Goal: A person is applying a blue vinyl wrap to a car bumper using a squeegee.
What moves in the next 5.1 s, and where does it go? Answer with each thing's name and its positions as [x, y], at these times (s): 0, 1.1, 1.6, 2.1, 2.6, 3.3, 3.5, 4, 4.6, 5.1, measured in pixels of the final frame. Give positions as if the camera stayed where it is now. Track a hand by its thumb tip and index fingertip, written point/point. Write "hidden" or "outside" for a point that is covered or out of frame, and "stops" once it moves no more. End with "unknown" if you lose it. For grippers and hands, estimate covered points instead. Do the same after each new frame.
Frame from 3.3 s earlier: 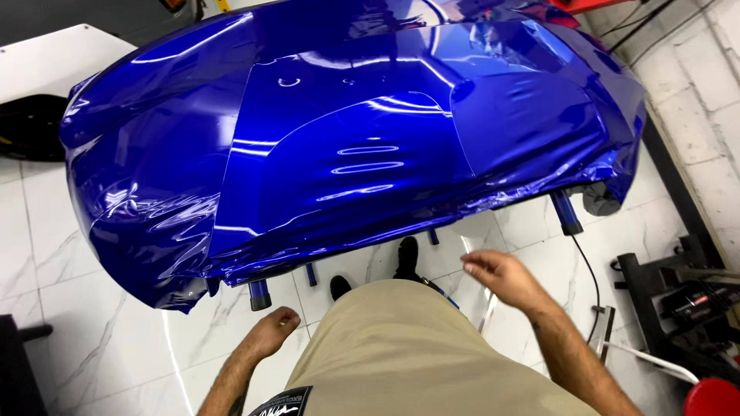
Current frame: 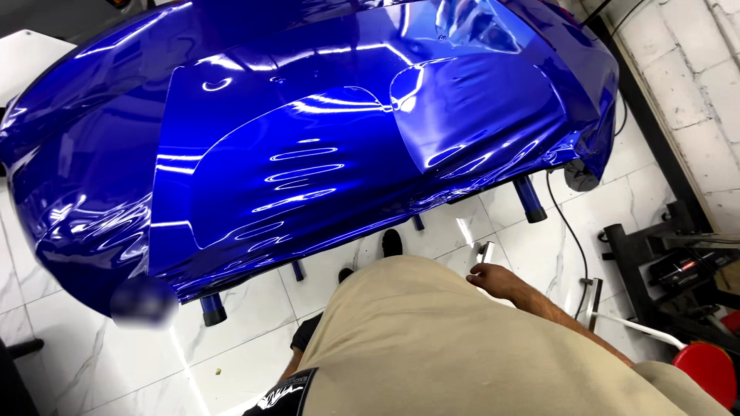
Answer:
red squeegee: hidden hidden hidden hidden hidden [305, 328] [395, 253] [590, 149] [520, 223] [514, 224]
right hand: [469, 280]/[475, 275] [472, 287]/[477, 284] [464, 284]/[468, 282] [469, 290]/[472, 286] [481, 365]/[485, 367] [508, 321]/[506, 329] [524, 240]/[525, 246] [588, 162]/[588, 147] [521, 216]/[514, 217] [514, 214]/[505, 216]

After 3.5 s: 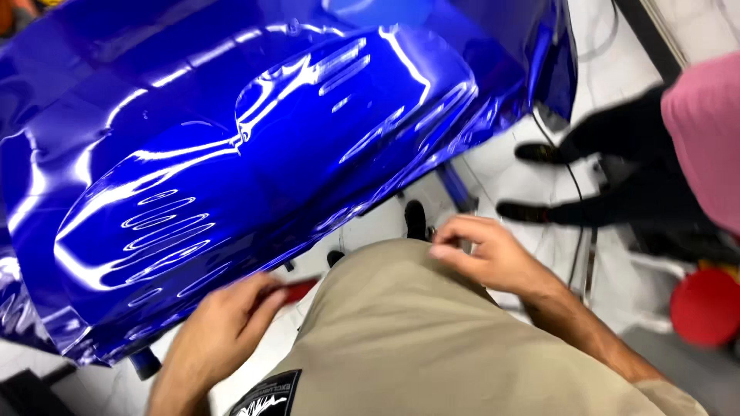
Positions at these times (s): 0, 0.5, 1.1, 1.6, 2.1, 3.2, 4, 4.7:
red squeegee: [298, 290] [501, 129] [456, 212] [449, 215] [474, 199] [517, 150] [510, 145] [503, 136]
left hand: [286, 304]/[283, 309] [318, 230]/[309, 212] [161, 362]/[174, 347] [174, 355]/[181, 360] [207, 271]/[195, 281] [412, 16]/outside [477, 82]/[441, 28] [327, 163]/[300, 136]
right hand: [437, 250]/[440, 256] [499, 146]/[499, 126] [453, 205]/[451, 204] [446, 205]/[441, 205] [466, 204]/[460, 196] [513, 149]/[501, 157] [507, 147]/[502, 156] [500, 143]/[484, 132]

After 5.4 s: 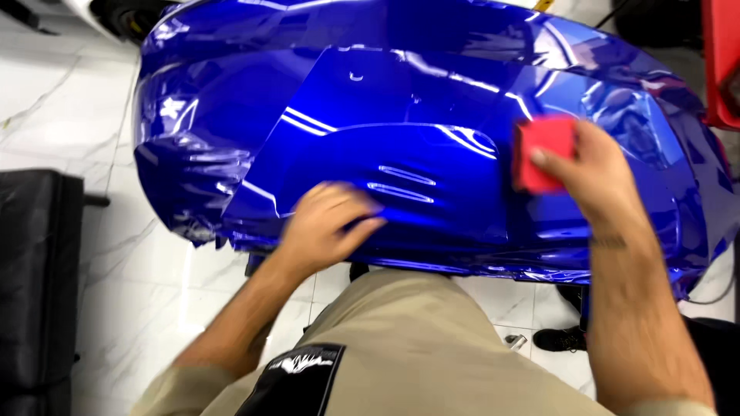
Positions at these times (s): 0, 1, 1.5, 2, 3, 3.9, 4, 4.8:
red squeegee: [545, 155] [441, 88] [430, 77] [401, 88] [419, 117] [420, 70] [408, 80] [449, 89]
left hand: [380, 227]/[380, 209] [267, 263]/[262, 271] stops
right hand: [535, 158]/[545, 135] [432, 87]/[447, 75] [426, 84]/[438, 71] [416, 94]/[402, 84] [436, 121]/[426, 112] [425, 83]/[423, 59] [421, 90]/[412, 79] [433, 87]/[455, 85]

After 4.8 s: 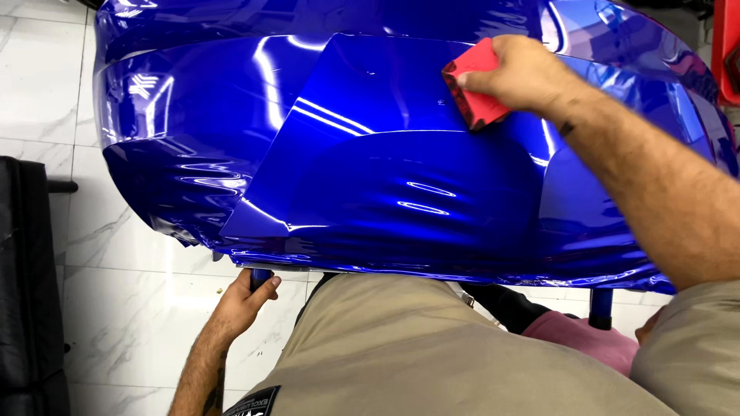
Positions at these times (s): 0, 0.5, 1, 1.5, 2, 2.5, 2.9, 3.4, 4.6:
red squeegee: [475, 84] [460, 85] [422, 95] [449, 115] [444, 130] [444, 127] [419, 124] [412, 102] [376, 8]
left hand: [277, 278]/[271, 283] [276, 276]/[271, 281] [275, 278]/[270, 279] [274, 278]/[270, 283] [275, 279]/[271, 284] [278, 279]/[274, 281] [276, 279]/[274, 284] [275, 281]/[275, 276] [255, 293]/[260, 289]
right hand: [458, 82]/[482, 79] [450, 79]/[476, 67] [435, 103]/[423, 94] [453, 118]/[457, 107] [450, 103]/[437, 118] [448, 116]/[425, 124] [425, 114]/[408, 117] [418, 97]/[407, 97] [368, 8]/outside

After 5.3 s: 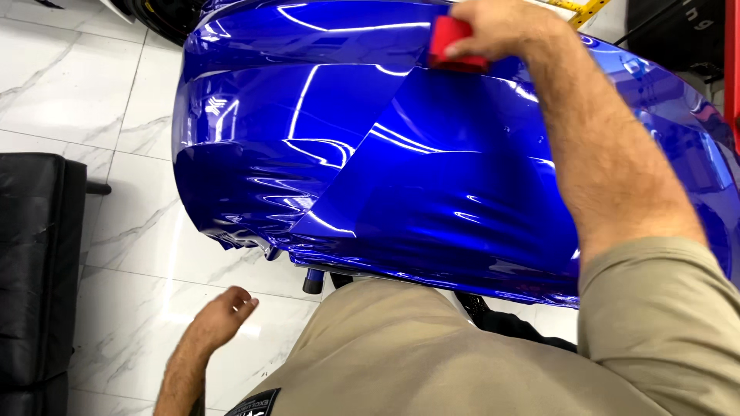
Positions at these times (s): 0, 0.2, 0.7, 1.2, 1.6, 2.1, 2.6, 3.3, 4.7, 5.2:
red squeegee: [456, 44] [421, 46] [464, 46] [512, 178] [564, 218] [556, 209] [552, 213] [544, 223] [553, 272] [577, 274]
left hand: [259, 301]/[252, 305] [269, 305]/[261, 309] [256, 281]/[251, 294] [417, 62]/[399, 70] [403, 73]/[392, 76] [380, 118]/[370, 121] [349, 166]/[339, 164] [315, 218]/[305, 216] [355, 161]/[363, 146] [406, 95]/[408, 70]
right hand: [447, 60]/[465, 43] [419, 54]/[421, 32] [457, 64]/[469, 47] [506, 182]/[511, 166] [554, 222]/[561, 211] [548, 214]/[556, 198] [544, 219]/[553, 206] [533, 229]/[543, 211] [543, 273]/[557, 259] [569, 277]/[582, 261]

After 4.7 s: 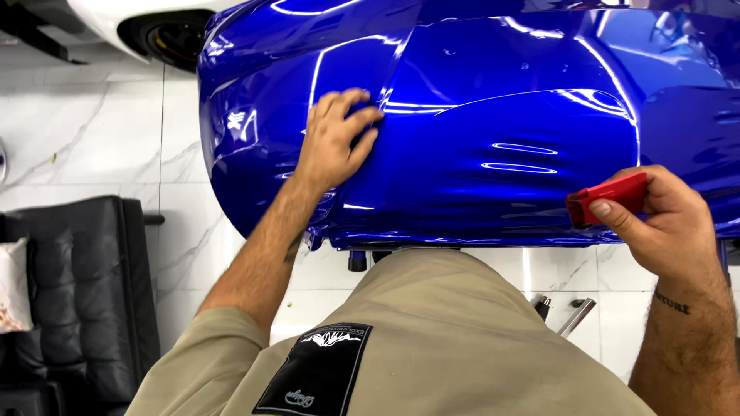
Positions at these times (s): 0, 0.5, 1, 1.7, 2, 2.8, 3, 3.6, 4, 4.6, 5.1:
red squeegee: [606, 201] [634, 200] [653, 184] [627, 146] [643, 121] [436, 1] [419, 11] outside [428, 8] [379, 71] [352, 127]
left hand: [373, 131]/[378, 114] [411, 53]/[409, 27] [407, 1]/outside [399, 45]/[421, 30] [396, 42]/[423, 27] [326, 231]/[323, 225] [327, 246]/[318, 250] [360, 259]/[352, 260] [359, 258]/[359, 265] [361, 254]/[361, 261] [362, 253]/[361, 257]
right hand: [595, 205]/[608, 187] [625, 205]/[638, 185] [644, 186]/[655, 170] [624, 147]/[630, 132] [635, 115]/[645, 100] [434, 14]/outside [424, 21]/outside [406, 22]/outside [428, 26]/outside [391, 83]/[380, 63] [369, 136]/[356, 118]

